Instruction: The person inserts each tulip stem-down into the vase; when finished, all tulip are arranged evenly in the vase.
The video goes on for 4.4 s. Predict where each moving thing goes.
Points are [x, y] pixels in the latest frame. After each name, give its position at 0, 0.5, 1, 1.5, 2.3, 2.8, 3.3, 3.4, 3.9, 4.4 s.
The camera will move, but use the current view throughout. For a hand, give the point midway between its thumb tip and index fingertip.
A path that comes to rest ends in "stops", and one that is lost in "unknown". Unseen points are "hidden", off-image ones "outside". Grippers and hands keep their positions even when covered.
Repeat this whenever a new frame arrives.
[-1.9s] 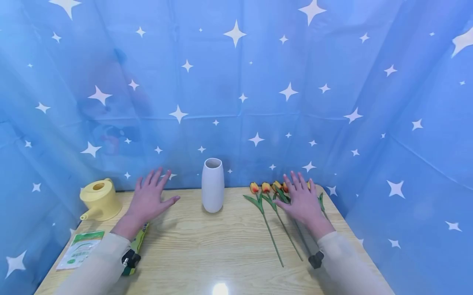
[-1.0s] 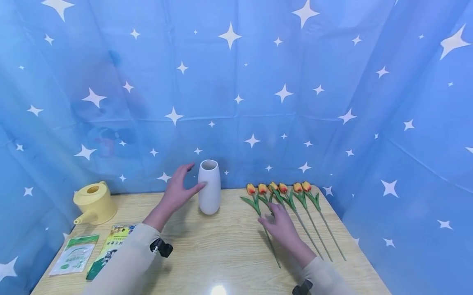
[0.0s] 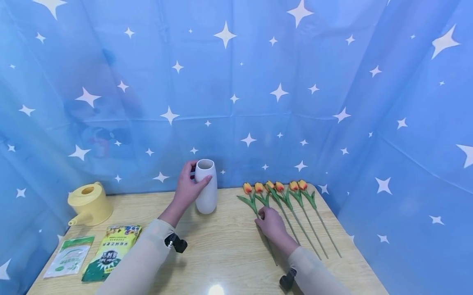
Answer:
yellow-orange tulip: [255, 210] [254, 210] [253, 197] [261, 191] [282, 163] [278, 138] [251, 136] [244, 137] [222, 140] [210, 142]
right hand: [263, 217] [264, 219] [261, 208] [261, 201] [273, 168] [268, 143] [244, 142] [238, 145] [220, 153] [211, 156]

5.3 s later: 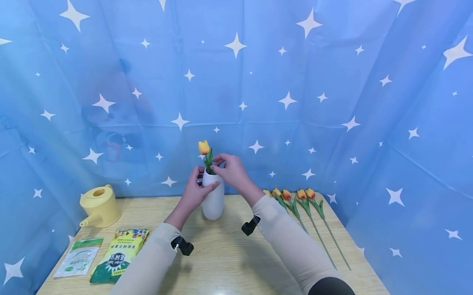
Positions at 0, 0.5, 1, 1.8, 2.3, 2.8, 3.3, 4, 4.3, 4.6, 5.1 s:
yellow-orange tulip: [273, 206] [273, 206] [273, 206] [273, 206] [273, 206] [273, 213] [273, 208] [277, 194] [280, 185] [281, 180] [285, 177]
right hand: [217, 165] [222, 165] [255, 184] [286, 218] [284, 222] [283, 224] [283, 221] [284, 206] [283, 199] [280, 193] [279, 186]

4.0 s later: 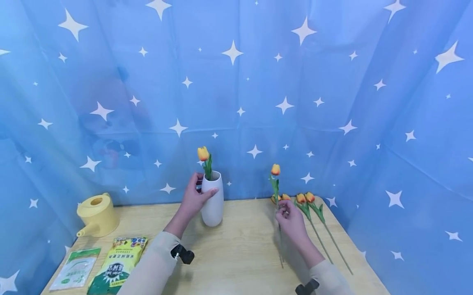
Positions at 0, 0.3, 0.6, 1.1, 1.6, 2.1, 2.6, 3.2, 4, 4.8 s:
yellow-orange tulip: [277, 197] [280, 189] [281, 185] [284, 181] [289, 161] [272, 140] [243, 144] [224, 149] [212, 171] [215, 173]
right hand: [284, 210] [283, 203] [280, 197] [278, 190] [279, 167] [262, 147] [240, 155] [224, 162] [222, 168] [232, 173]

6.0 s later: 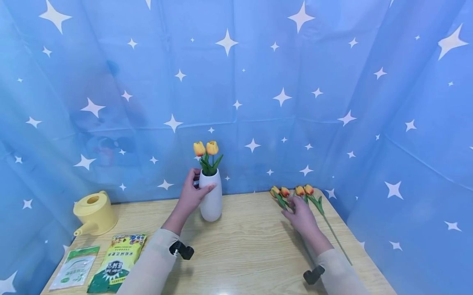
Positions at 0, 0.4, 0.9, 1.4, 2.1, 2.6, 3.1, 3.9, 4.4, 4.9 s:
yellow-orange tulip: [284, 206] [284, 206] [286, 210] [283, 206] [286, 186] [286, 182] [289, 172] [291, 147] [268, 140] [235, 141]
right hand: [290, 206] [293, 212] [294, 214] [292, 213] [288, 200] [284, 193] [278, 176] [276, 151] [255, 148] [229, 152]

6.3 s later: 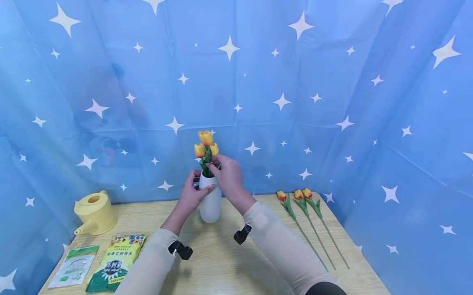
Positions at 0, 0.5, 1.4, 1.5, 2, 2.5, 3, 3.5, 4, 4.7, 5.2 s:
yellow-orange tulip: [208, 159] [208, 160] [208, 165] [207, 166] [213, 167] stops
yellow-orange tulip: [291, 213] [291, 213] [291, 213] [291, 213] [291, 213] [291, 213] [291, 213] [291, 213] [291, 213] [292, 212] [293, 200]
right hand: [214, 163] [213, 166] [214, 170] [214, 171] [217, 169] [225, 170] [252, 182] [280, 201] [299, 211] [302, 221] [300, 211]

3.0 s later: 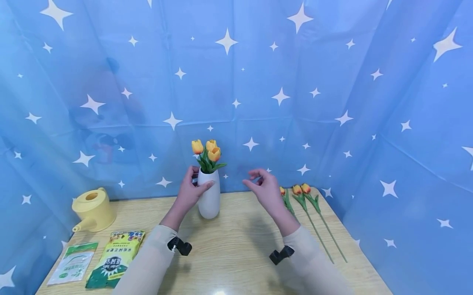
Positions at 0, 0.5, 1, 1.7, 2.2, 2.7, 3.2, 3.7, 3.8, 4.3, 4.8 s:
yellow-orange tulip: [290, 207] [290, 207] [290, 207] [291, 209] [289, 198] [295, 186] [290, 184] [286, 174] [286, 171] [277, 158] [248, 152]
right hand: [250, 178] [279, 197] [297, 207] [301, 216] [298, 207] [295, 195] [285, 188] [280, 178] [280, 174] [268, 159] [241, 155]

